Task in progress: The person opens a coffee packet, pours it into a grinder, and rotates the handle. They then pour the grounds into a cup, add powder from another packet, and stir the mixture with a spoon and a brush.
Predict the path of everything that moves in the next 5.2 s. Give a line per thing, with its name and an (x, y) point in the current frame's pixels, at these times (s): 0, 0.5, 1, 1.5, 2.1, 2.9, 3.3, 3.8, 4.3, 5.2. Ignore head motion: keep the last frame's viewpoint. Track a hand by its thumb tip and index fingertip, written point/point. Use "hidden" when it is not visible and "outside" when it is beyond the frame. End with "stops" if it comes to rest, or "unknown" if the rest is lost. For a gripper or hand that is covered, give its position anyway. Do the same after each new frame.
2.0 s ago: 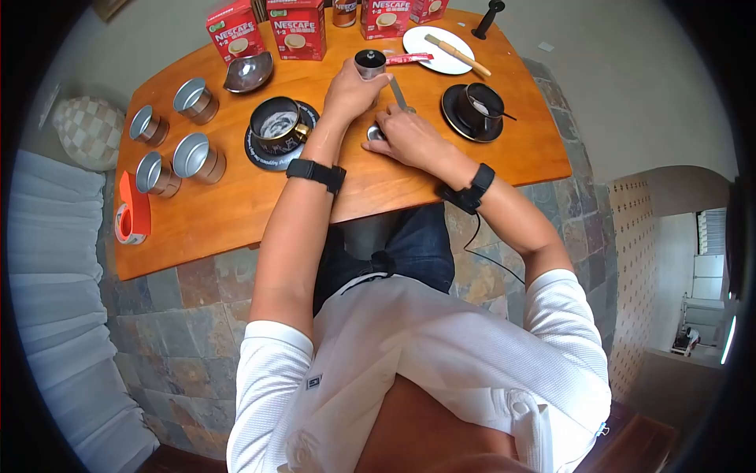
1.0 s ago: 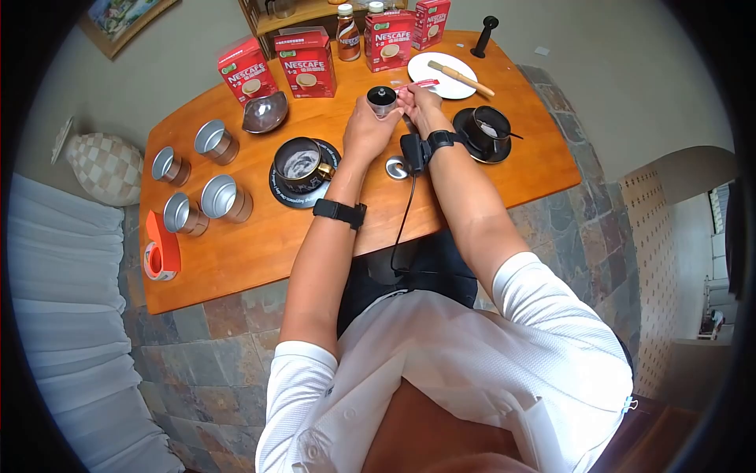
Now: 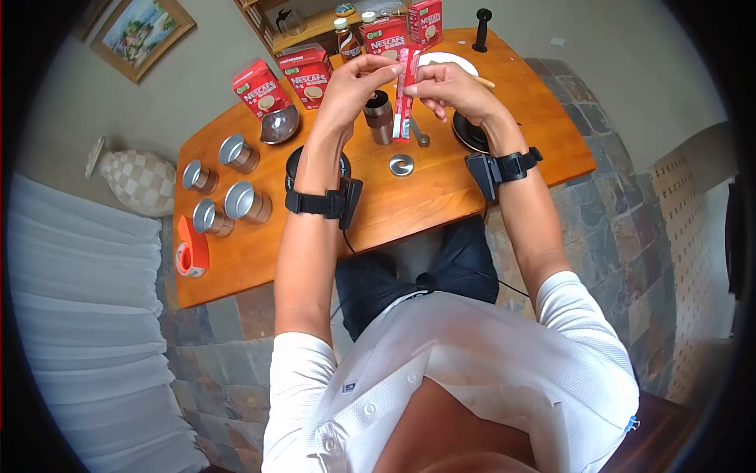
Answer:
red coffee stick packet: (405, 95) (394, 60) (412, 76) (419, 84) hidden hidden (416, 90) (417, 88) (426, 67) (430, 79)
left hand: (401, 68)/(397, 62) (367, 46)/(369, 54) (372, 88)/(360, 82) (390, 108)/(355, 95) (393, 109)/(379, 103) stops
right hand: (406, 86)/(414, 93) (424, 78)/(407, 79) (440, 76)/(435, 75) (438, 81)/(435, 80) unknown

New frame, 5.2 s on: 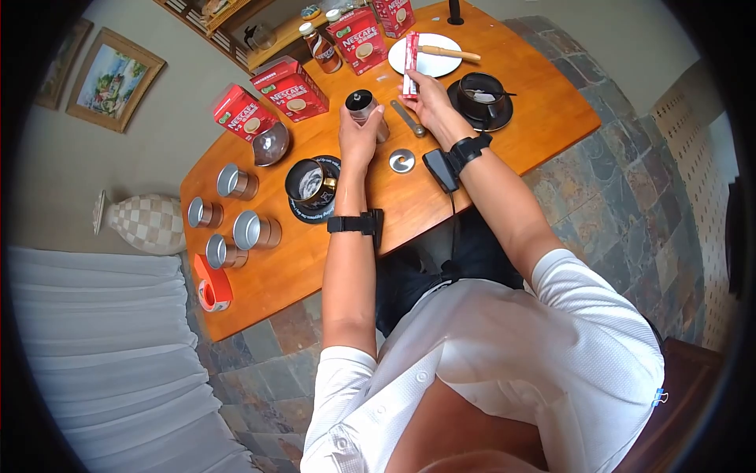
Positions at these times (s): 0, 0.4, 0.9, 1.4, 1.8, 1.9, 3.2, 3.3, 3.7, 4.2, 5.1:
red coffee stick packet: (411, 65) (399, 69) (401, 79) stops
round steel grinder lid: (402, 160) (402, 160) (402, 160) (400, 161) (395, 94) (382, 85) (359, 99) (367, 95) (363, 100) (364, 102) (368, 105)
metal crank handle with knob: (408, 118) (408, 118) (408, 118) (408, 118) (408, 118) (408, 118) (408, 118) (408, 118) (406, 119) (394, 91) (371, 118)
left hand: (381, 107)/(366, 102) (382, 107)/(364, 103) (382, 106)/(363, 103) (381, 107)/(360, 104) (381, 106)/(360, 104) (381, 107)/(361, 104) (380, 108)/(360, 101) (382, 107)/(361, 101) (379, 112)/(356, 107) (376, 118)/(354, 113) (376, 121)/(353, 115)
right hand: (407, 69)/(405, 73) (388, 74)/(394, 80) (395, 84)/(392, 88) (397, 166)/(391, 140) (386, 112)/(391, 96) (375, 102)/(377, 83) (358, 108)/(354, 80) (370, 94)/(376, 71) (413, 131)/(422, 120) (403, 114)/(407, 108) (392, 142)/(386, 133)

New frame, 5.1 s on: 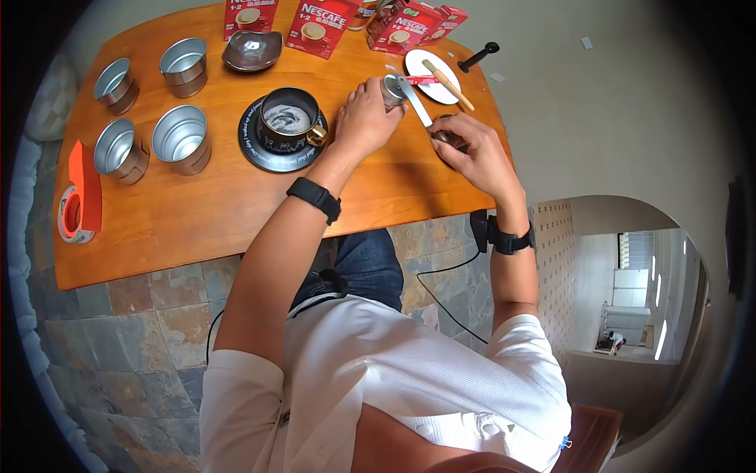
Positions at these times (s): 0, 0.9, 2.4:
left hand: (402, 106)/(379, 85) (400, 108)/(378, 85) (401, 124)/(387, 98)
right hand: (438, 142)/(436, 130) (457, 128)/(451, 115) (418, 164)/(405, 155)

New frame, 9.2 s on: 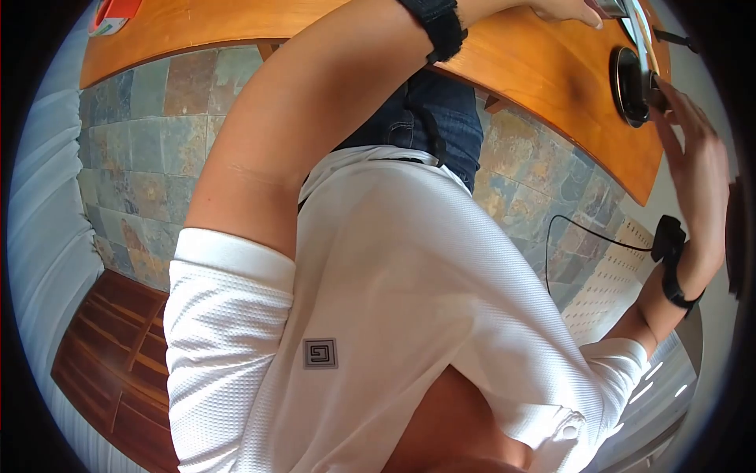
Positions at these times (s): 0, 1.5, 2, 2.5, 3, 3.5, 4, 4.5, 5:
metal crank handle with knob: hidden hidden hidden hidden hidden (652, 20) hidden (656, 47) hidden

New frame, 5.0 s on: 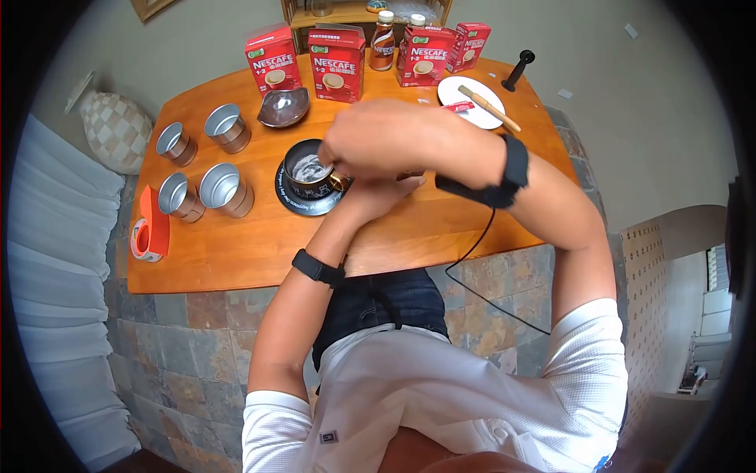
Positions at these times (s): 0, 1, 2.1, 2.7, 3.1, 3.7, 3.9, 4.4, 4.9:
metal crank handle with knob: hidden hidden hidden (426, 124) (439, 163) (392, 128) (422, 121) (422, 167) (385, 135)
right hand: (350, 165)/(352, 161) (380, 201)/(381, 190) (398, 215)/(404, 204) (429, 93)/(439, 91) (479, 199)/(480, 193) (367, 104)/(365, 99) (424, 96)/(430, 93) (452, 215)/(441, 196) (343, 121)/(339, 115)

